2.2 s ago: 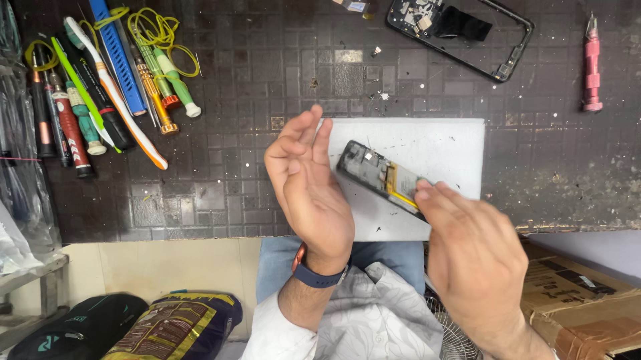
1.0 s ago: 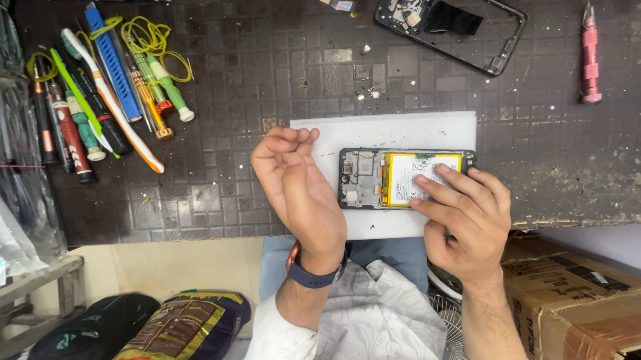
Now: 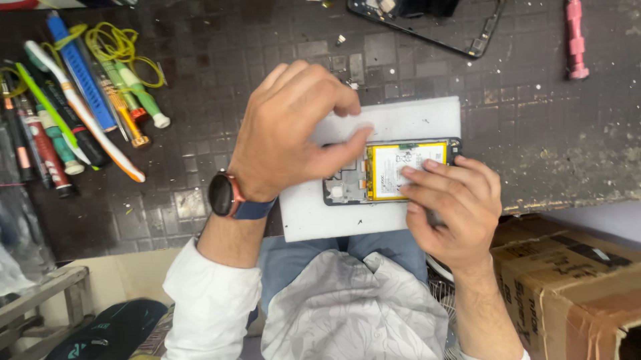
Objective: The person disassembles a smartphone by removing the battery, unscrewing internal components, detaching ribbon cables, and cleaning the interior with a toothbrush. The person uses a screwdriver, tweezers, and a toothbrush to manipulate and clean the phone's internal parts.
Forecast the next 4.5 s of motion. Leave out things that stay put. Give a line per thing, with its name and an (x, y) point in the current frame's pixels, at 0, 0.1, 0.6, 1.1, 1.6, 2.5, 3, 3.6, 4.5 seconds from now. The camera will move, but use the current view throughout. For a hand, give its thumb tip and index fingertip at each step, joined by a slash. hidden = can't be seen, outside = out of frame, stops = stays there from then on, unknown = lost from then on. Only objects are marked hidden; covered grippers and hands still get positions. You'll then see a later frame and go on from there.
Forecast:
white battery with yellow edges: (409, 171) (410, 172) (410, 172) (411, 173) (414, 173) (493, 187) (555, 165) (554, 132) (546, 131)
left hand: (370, 129)/(351, 111) (375, 180)/(358, 126) (382, 219)/(392, 129) (382, 213)/(381, 148) (381, 208)/(378, 151) (382, 209)/(380, 145) (381, 207)/(380, 146) (375, 205)/(391, 136) (369, 202)/(387, 128)
right hand: (415, 196)/(409, 194) (418, 189)/(418, 182) (421, 150)/(425, 139) (420, 153)/(428, 147) (420, 147)/(429, 146) (573, 158)/(551, 152) (610, 143)/(587, 133) (601, 140)/(585, 119) (596, 142)/(586, 113)

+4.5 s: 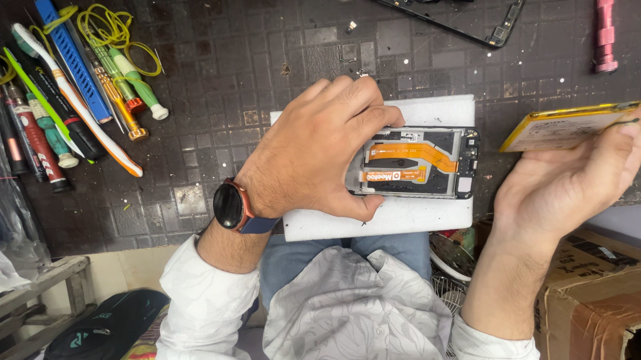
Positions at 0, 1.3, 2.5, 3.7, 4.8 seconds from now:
white battery with yellow edges: (571, 128) (577, 138) (544, 48) stops
pink metal screwdriver: (605, 24) (605, 24) (605, 24) (605, 24) outside
left hand: (372, 201)/(392, 122) (347, 98)/(353, 115) (343, 95)/(349, 113) (331, 99)/(339, 117) (333, 101)/(338, 120)
right hand: (622, 138)/(612, 106) (626, 131)/(599, 132) (595, 111)/(624, 93) (535, 117)/(555, 79) outside

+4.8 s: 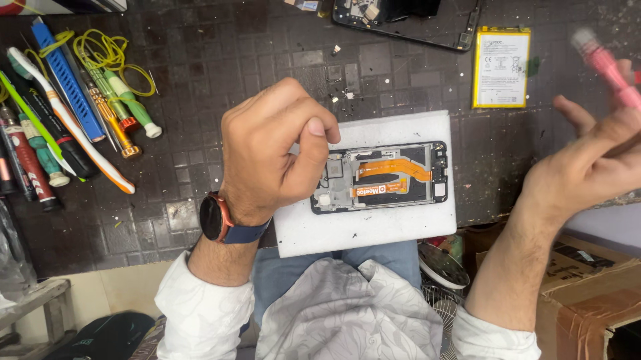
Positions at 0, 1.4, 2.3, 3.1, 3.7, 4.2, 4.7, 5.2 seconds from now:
pink metal screwdriver: (611, 72) (482, 193) (479, 186) (480, 185) (488, 192) (485, 202) (489, 199) (482, 191)
left hand: (320, 118)/(325, 134) (348, 146)/(341, 149) (350, 148)/(343, 151) (373, 187)/(350, 160) (371, 189)/(351, 161) (368, 186)/(351, 160) (369, 183)/(352, 159) (369, 178)/(353, 158)
right hand: (619, 126)/(615, 91) (452, 197)/(533, 194) (475, 186)/(532, 180) (473, 186)/(520, 179) (480, 188)/(541, 195) (468, 206)/(531, 210) (480, 188)/(528, 185) (477, 185)/(539, 189)

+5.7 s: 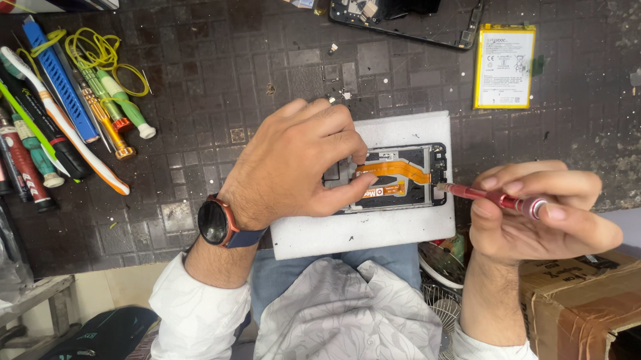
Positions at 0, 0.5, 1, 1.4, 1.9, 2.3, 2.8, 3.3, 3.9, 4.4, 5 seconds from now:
pink metal screwdriver: (493, 198) (489, 198) (489, 200) (488, 201) (490, 199) (491, 200) (492, 197) (491, 199) (492, 189) (508, 183) (485, 183)
left hand: (372, 180)/(355, 158) (369, 180)/(353, 160) (370, 178)/(353, 160) (370, 178)/(353, 160) (373, 180)/(353, 160) (375, 182)/(353, 159) (376, 181)/(354, 160) (375, 181)/(355, 160) (374, 181)/(354, 160) (386, 188)/(377, 158) (394, 177)/(383, 160)
right hand: (482, 188)/(548, 199) (482, 192)/(547, 197) (475, 196)/(538, 203) (476, 203)/(535, 207) (478, 199)/(541, 201) (475, 205)/(539, 204) (479, 206)/(540, 202) (479, 203)/(540, 201) (486, 190)/(552, 189) (511, 176)/(584, 178) (496, 175)/(566, 180)

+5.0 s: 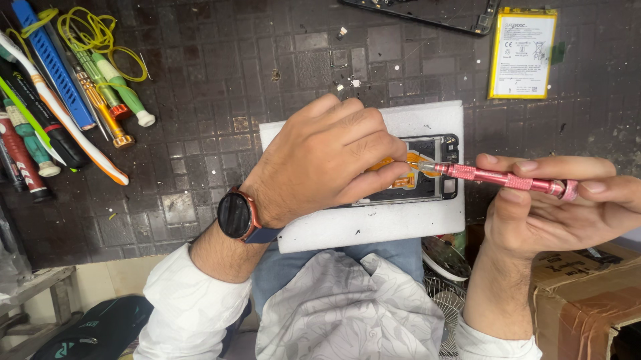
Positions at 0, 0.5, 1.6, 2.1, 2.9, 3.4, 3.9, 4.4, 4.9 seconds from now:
pink metal screwdriver: (501, 179) (523, 173) (519, 177) (522, 177) (514, 177) (515, 173) (512, 167) stops
left hand: (406, 172)/(394, 153) (374, 159)/(372, 155) (385, 156)/(377, 152) stops
right hand: (513, 170)/(589, 179) (530, 175)/(605, 177) (532, 169)/(574, 164) (531, 179)/(586, 178) (505, 179)/(579, 183) (509, 177)/(561, 170) (509, 164)/(551, 144) (488, 177)/(558, 163) (498, 166)/(560, 157)

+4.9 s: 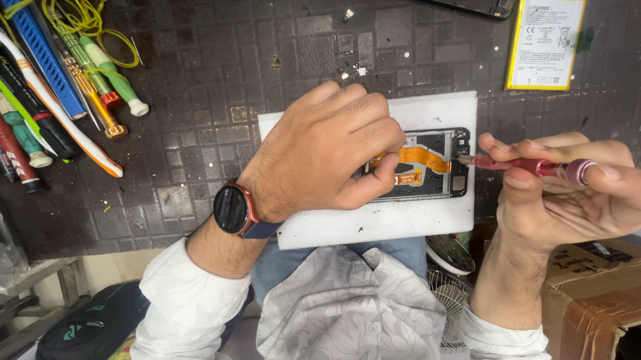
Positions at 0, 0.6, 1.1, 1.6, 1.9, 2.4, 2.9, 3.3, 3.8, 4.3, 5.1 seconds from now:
right hand: (515, 164)/(585, 156) (517, 175)/(585, 161) (534, 177)/(585, 153) (502, 178)/(579, 159) (520, 166)/(585, 144) (529, 163)/(582, 140) (515, 170)/(600, 157) (504, 169)/(587, 157) (516, 168)/(586, 155) (533, 173)/(586, 161) (550, 171)/(593, 153)

